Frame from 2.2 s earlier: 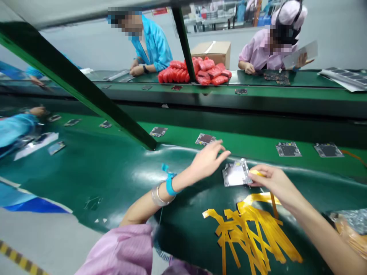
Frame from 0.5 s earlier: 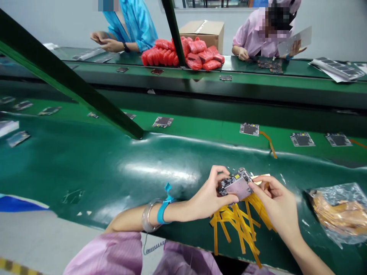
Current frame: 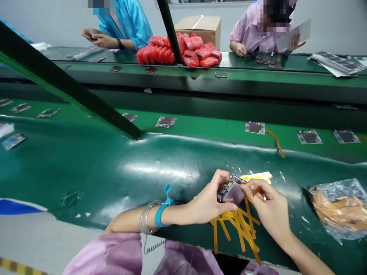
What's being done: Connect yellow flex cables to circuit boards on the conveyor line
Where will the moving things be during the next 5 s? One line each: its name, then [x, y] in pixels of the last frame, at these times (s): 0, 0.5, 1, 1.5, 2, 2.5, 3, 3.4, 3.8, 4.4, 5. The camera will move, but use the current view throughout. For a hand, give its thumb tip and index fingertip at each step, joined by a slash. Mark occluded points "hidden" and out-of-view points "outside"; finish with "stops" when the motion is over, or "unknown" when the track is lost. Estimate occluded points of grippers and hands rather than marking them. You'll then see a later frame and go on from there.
small circuit board: [233, 191] [225, 194] [224, 198] [223, 195] [220, 199] [220, 200] [223, 198] [222, 198] [224, 192] [272, 130] [272, 130]
small circuit board: [130, 118] [130, 118] [130, 118] [130, 118] [130, 118] [130, 118] [130, 118] [130, 118] [130, 118] [176, 122] [212, 150]
yellow flex cable: [256, 189] [243, 198] [236, 196] [237, 198] [239, 200] [249, 203] [246, 195] [244, 196] [244, 188] [276, 132] [289, 139]
left hand: [238, 208]/[230, 184] [241, 199]/[235, 187] [236, 197]/[238, 196] [238, 194]/[236, 194] [238, 201]/[232, 202] [236, 205]/[236, 204] [233, 207]/[236, 208] [243, 212]/[233, 212] [244, 182]/[240, 184] [180, 129]/[181, 120] [213, 154]/[211, 147]
right hand: [245, 187]/[246, 190] [248, 194]/[247, 184] [241, 200]/[243, 200] [245, 207]/[241, 202] [244, 200]/[244, 202] [241, 205]/[242, 212] [238, 205]/[237, 212] [239, 209]/[237, 219] [241, 196]/[241, 191] [274, 138]/[273, 138] [239, 183]/[240, 188]

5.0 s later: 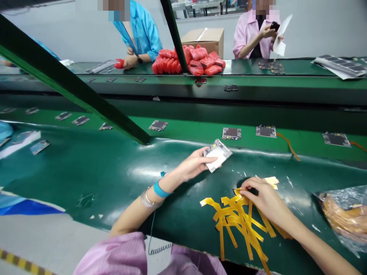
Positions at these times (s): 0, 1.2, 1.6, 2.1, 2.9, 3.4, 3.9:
small circuit board: [218, 155] [230, 194] [226, 203] [224, 208] [221, 201] [223, 131] [253, 129]
small circuit board: [159, 125] [159, 125] [159, 125] [159, 125] [159, 125] [159, 125] [198, 125]
yellow flex cable: [248, 192] [252, 193] [245, 199] [245, 201] [232, 194] [237, 128] [279, 144]
left hand: [218, 159]/[216, 152] [244, 198]/[241, 193] [242, 207]/[233, 208] [240, 213]/[228, 215] [241, 204]/[230, 207] [200, 129]/[201, 124] [205, 126]/[203, 122]
right hand: [244, 187]/[246, 192] [252, 204]/[253, 188] [246, 205]/[250, 215] [244, 211]/[249, 222] [236, 211]/[235, 199] [237, 133]/[239, 130] [246, 169]/[245, 167]

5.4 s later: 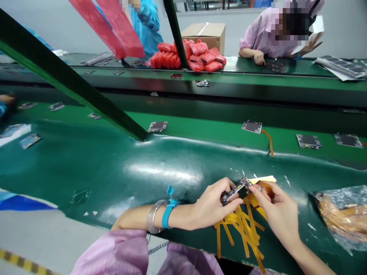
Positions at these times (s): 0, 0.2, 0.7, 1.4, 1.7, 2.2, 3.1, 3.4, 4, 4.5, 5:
small circuit board: [236, 192] [236, 192] [229, 199] [224, 200] [224, 201] [224, 201] [220, 202] [228, 172] [245, 126] stops
small circuit board: [95, 119] [95, 119] [95, 119] [95, 119] [95, 119] [95, 119] [95, 119] [95, 119] [161, 123] [184, 116] [237, 186]
yellow flex cable: [264, 186] [265, 187] [261, 203] [254, 201] [254, 201] [252, 203] [246, 200] [256, 182] [262, 140] stops
yellow flex cable: hidden hidden hidden hidden hidden hidden hidden hidden hidden [241, 196] [267, 184]
left hand: [239, 201]/[226, 199] [238, 201]/[227, 199] [243, 204]/[238, 197] [240, 202]/[231, 202] [240, 204]/[230, 204] [239, 207]/[234, 205] [235, 183]/[228, 197] [220, 156]/[222, 162] [164, 132]/[177, 121] [182, 119]/[179, 118] [239, 197]/[230, 184]
right hand: [252, 187]/[253, 187] [252, 186]/[254, 188] [252, 199]/[251, 190] [247, 199]/[248, 211] [247, 200]/[246, 210] [243, 204]/[244, 216] [245, 190]/[236, 201] [242, 167]/[242, 169] [268, 157]/[266, 153] [235, 190]/[236, 196] [261, 185]/[262, 181]

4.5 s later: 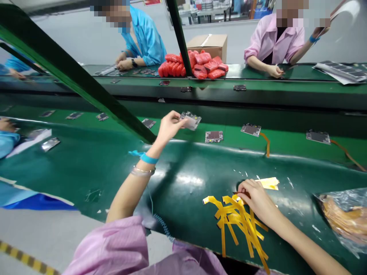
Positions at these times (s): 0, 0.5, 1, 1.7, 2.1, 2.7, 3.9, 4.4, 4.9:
small circuit board: [190, 121] [240, 181] [240, 188] [229, 190] [230, 191] [231, 194] [226, 128] stops
small circuit board: [148, 123] [148, 123] [148, 123] [148, 123] [148, 123] [148, 123] [187, 129] [194, 117] [232, 172]
yellow flex cable: [244, 196] [268, 183] [266, 195] [267, 213] [269, 214] [262, 207] [241, 141] stops
yellow flex cable: hidden hidden hidden hidden hidden hidden hidden [242, 189] [263, 181]
left hand: [188, 123]/[185, 122] [242, 195]/[233, 184] [246, 213]/[244, 187] [245, 202]/[240, 203] [246, 202]/[242, 204] [245, 206]/[244, 208] [184, 132]/[194, 119] [197, 121]/[193, 115] [232, 173]/[221, 168]
right hand: [239, 191]/[239, 197] [263, 185]/[264, 181] [253, 193]/[254, 194] [253, 200]/[256, 213] [253, 201]/[256, 214] [250, 206]/[252, 215] [239, 130]/[238, 131] [238, 188]/[241, 189] [256, 179]/[257, 179]

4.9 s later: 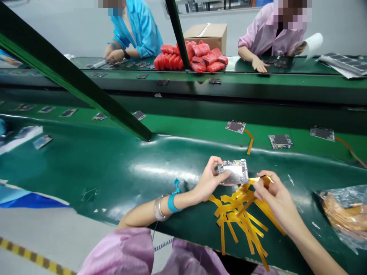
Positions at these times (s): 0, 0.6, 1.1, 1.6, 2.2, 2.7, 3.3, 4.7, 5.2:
small circuit board: [233, 173] [235, 190] [224, 193] [225, 196] [225, 199] [224, 196] [222, 137] [295, 132] [295, 132]
small circuit board: [138, 115] [138, 115] [138, 115] [138, 115] [138, 115] [138, 115] [138, 115] [240, 186] [236, 195]
yellow flex cable: [264, 180] [261, 192] [255, 205] [251, 196] [252, 200] [242, 196] [242, 137] [267, 140] [267, 140]
yellow flex cable: hidden hidden hidden hidden hidden hidden hidden [266, 185] [260, 192]
left hand: [232, 172]/[220, 166] [244, 209]/[237, 185] [243, 200]/[237, 197] [242, 204]/[237, 202] [241, 211]/[243, 205] [237, 215]/[231, 213] [187, 126]/[190, 118] [244, 204]/[234, 185] [246, 208]/[239, 190]
right hand: [257, 178]/[258, 178] [248, 189]/[247, 192] [249, 197]/[253, 212] [246, 201]/[247, 213] [244, 207]/[248, 221] [239, 213]/[240, 223] [234, 141]/[234, 136] [255, 185]/[256, 184] [248, 190]/[249, 192]

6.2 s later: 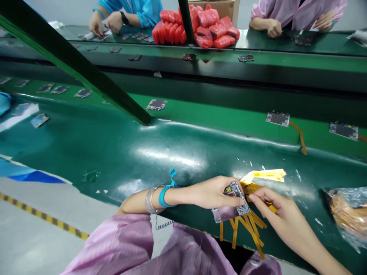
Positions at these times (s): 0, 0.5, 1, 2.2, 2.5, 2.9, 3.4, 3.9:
small circuit board: [231, 202] [232, 201] [232, 201] [229, 196] [228, 179] [252, 108] stops
small circuit board: [157, 105] [157, 105] [157, 105] [157, 105] [157, 105] [193, 110] [219, 111] [234, 158]
yellow flex cable: [270, 206] [269, 206] [269, 205] [259, 200] [254, 170] [270, 125] stops
yellow flex cable: hidden hidden hidden hidden hidden hidden [241, 189] [252, 182]
left hand: [247, 204]/[242, 199] [247, 205]/[242, 200] [247, 205]/[242, 199] [242, 203]/[236, 199] [234, 153]/[236, 149] [192, 119]/[198, 100] [213, 119]/[210, 109] [236, 168]/[234, 150]
right hand: [252, 197]/[253, 208] [250, 199]/[251, 209] [250, 198]/[251, 208] [243, 203]/[244, 208] [242, 172]/[240, 167] [263, 120]/[267, 115] [240, 185]/[240, 190] [244, 179]/[240, 178]

